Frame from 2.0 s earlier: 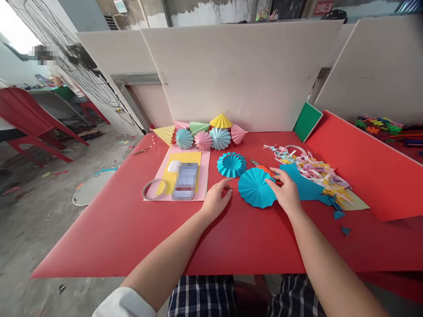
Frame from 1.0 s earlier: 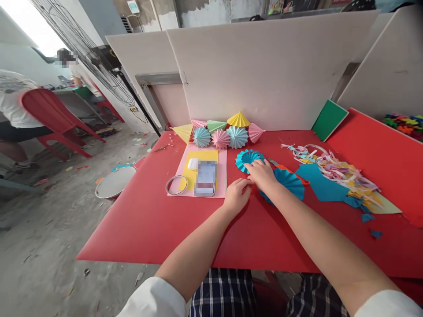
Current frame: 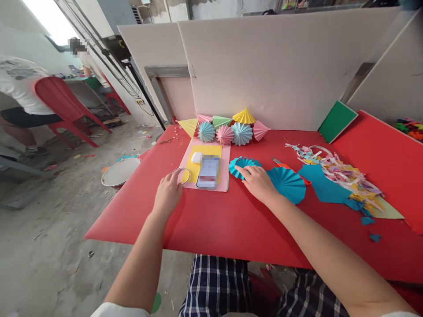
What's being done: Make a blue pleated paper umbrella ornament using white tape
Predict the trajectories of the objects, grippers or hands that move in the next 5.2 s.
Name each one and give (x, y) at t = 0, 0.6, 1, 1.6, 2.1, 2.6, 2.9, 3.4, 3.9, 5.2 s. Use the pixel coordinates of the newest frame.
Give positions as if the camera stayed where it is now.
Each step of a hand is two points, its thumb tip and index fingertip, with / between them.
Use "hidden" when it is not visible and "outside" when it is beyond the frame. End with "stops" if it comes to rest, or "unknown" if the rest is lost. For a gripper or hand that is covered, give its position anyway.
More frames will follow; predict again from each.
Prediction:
roll of white tape: (181, 176) (224, 199) (237, 206) (244, 223) (251, 230) (261, 235) (269, 243) (278, 230) (262, 200) (252, 189)
left hand: (181, 183)/(185, 170) (216, 215)/(218, 215) (231, 223)/(236, 227) (231, 228)/(239, 232) (238, 232)/(244, 237) (251, 239)/(256, 243) (258, 250)/(266, 256) (268, 249)/(292, 242) (266, 216)/(274, 208) (260, 200)/(266, 196)
right hand: (245, 177)/(236, 166) (230, 216)/(231, 185) (244, 228)/(266, 189) (256, 250)/(281, 201) (259, 243)/(270, 195) (260, 234)/(282, 194) (267, 223)/(289, 192) (283, 198)/(290, 175) (286, 185)/(281, 176) (275, 197)/(273, 184)

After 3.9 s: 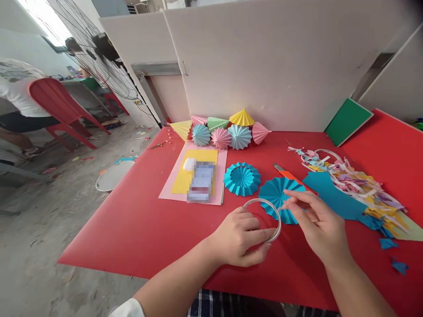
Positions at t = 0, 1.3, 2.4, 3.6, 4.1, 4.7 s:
roll of white tape: (261, 221) (250, 205) (243, 198) (247, 199) (248, 200) (249, 208)
left hand: (266, 244)/(275, 233) (258, 221)/(265, 215) (253, 212)/(259, 210) (251, 215)/(261, 211) (254, 217)/(262, 211) (254, 218)/(256, 224)
right hand: (290, 205)/(284, 194) (276, 218)/(273, 202) (291, 216)/(289, 212) (271, 223)/(261, 213) (270, 221)/(262, 215) (268, 219)/(263, 218)

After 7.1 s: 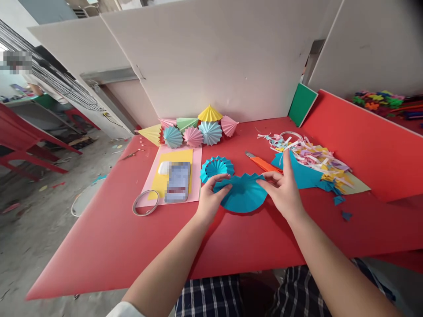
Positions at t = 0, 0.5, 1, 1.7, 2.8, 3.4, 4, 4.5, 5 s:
large blue pleated paper cone: (243, 193) (247, 206) (248, 216) (250, 217) (252, 219) (249, 217) (249, 214) (248, 212) (247, 210)
strip of white tape: (260, 177) (277, 169) (245, 198) (246, 197) stops
left hand: (232, 185)/(226, 175) (240, 193)/(238, 191) (244, 199)/(242, 198) (246, 199)/(244, 196) (245, 197)/(237, 206) (245, 197)/(237, 208) (243, 197)/(245, 204) (242, 197)/(244, 204) (240, 195)/(241, 193)
right hand: (256, 179)/(286, 150) (287, 173)/(285, 172) (245, 198)/(249, 202) (248, 195)/(251, 200) (249, 195)/(252, 198) (249, 196)/(253, 198) (249, 195)/(251, 196) (251, 194)/(251, 194) (248, 196)/(254, 202)

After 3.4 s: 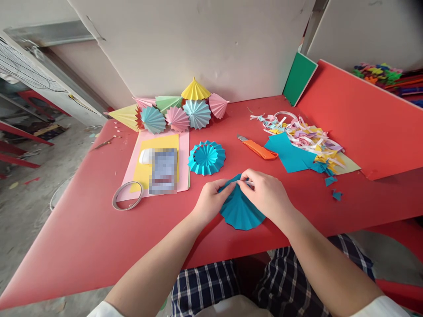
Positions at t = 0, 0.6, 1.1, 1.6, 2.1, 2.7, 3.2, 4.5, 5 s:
large blue pleated paper cone: (242, 204) (241, 201) (241, 199) (239, 197) (240, 197) (240, 196) (240, 200) (241, 202) (237, 193)
strip of white tape: (242, 181) (241, 179) (240, 179) (238, 181) (234, 182) (236, 179) (239, 180) (235, 181) (219, 191)
left hand: (237, 184)/(229, 195) (235, 184)/(238, 190) (233, 184)/(237, 191) (231, 182)/(232, 180) (232, 182)/(232, 187) (231, 182)/(233, 181) (234, 183)/(237, 177) (229, 176)/(232, 182) (221, 170)/(221, 182)
right hand: (241, 182)/(245, 184) (241, 182)/(243, 183) (243, 180)/(243, 180) (241, 182)/(247, 188) (239, 186)/(243, 190) (243, 180)/(247, 182) (240, 181)/(244, 184) (235, 183)/(237, 185) (230, 202)/(224, 203)

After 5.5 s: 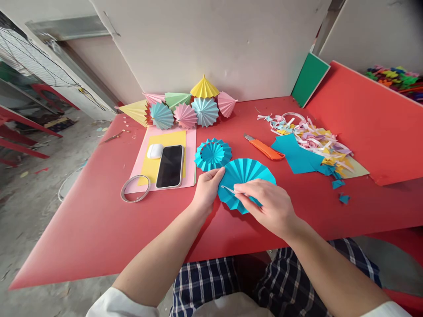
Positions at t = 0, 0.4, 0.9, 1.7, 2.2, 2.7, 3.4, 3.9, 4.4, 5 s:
large blue pleated paper cone: (247, 184) (246, 200) (247, 200) (246, 201) (254, 192) (254, 194) (253, 196) (254, 194) stops
strip of white tape: (229, 189) (244, 177) (244, 168) (248, 179) (238, 186) (238, 185) stops
left hand: (227, 167)/(230, 176) (226, 164)/(229, 163) (233, 176)/(230, 162) (232, 195)/(229, 161) (236, 191)/(236, 164) (236, 191)/(237, 165) (237, 188)/(239, 171) (235, 190)/(236, 163) (233, 190)/(236, 165) (238, 185)/(236, 164)
right hand: (241, 197)/(232, 191) (254, 177)/(253, 163) (256, 174)/(257, 159) (256, 181)/(253, 183) (240, 184)/(242, 188) (240, 185)/(242, 189) (241, 183)/(242, 187) (242, 183)/(243, 186) (241, 183)/(242, 186) (241, 182)/(241, 182)

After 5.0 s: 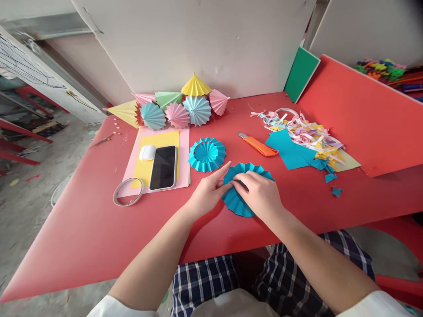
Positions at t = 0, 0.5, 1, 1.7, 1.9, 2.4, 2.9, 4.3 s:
left hand: (232, 184)/(229, 162) (230, 181)/(227, 160) (231, 179)/(233, 166) (235, 182)/(239, 174) (234, 181)/(238, 179) (234, 182)/(233, 189) stops
right hand: (235, 180)/(235, 181) (238, 178)/(238, 177) (235, 179)/(234, 181) (237, 176)/(236, 173) (239, 175)/(237, 168) (238, 177)/(234, 170) (238, 175)/(237, 164) (237, 177)/(235, 170)

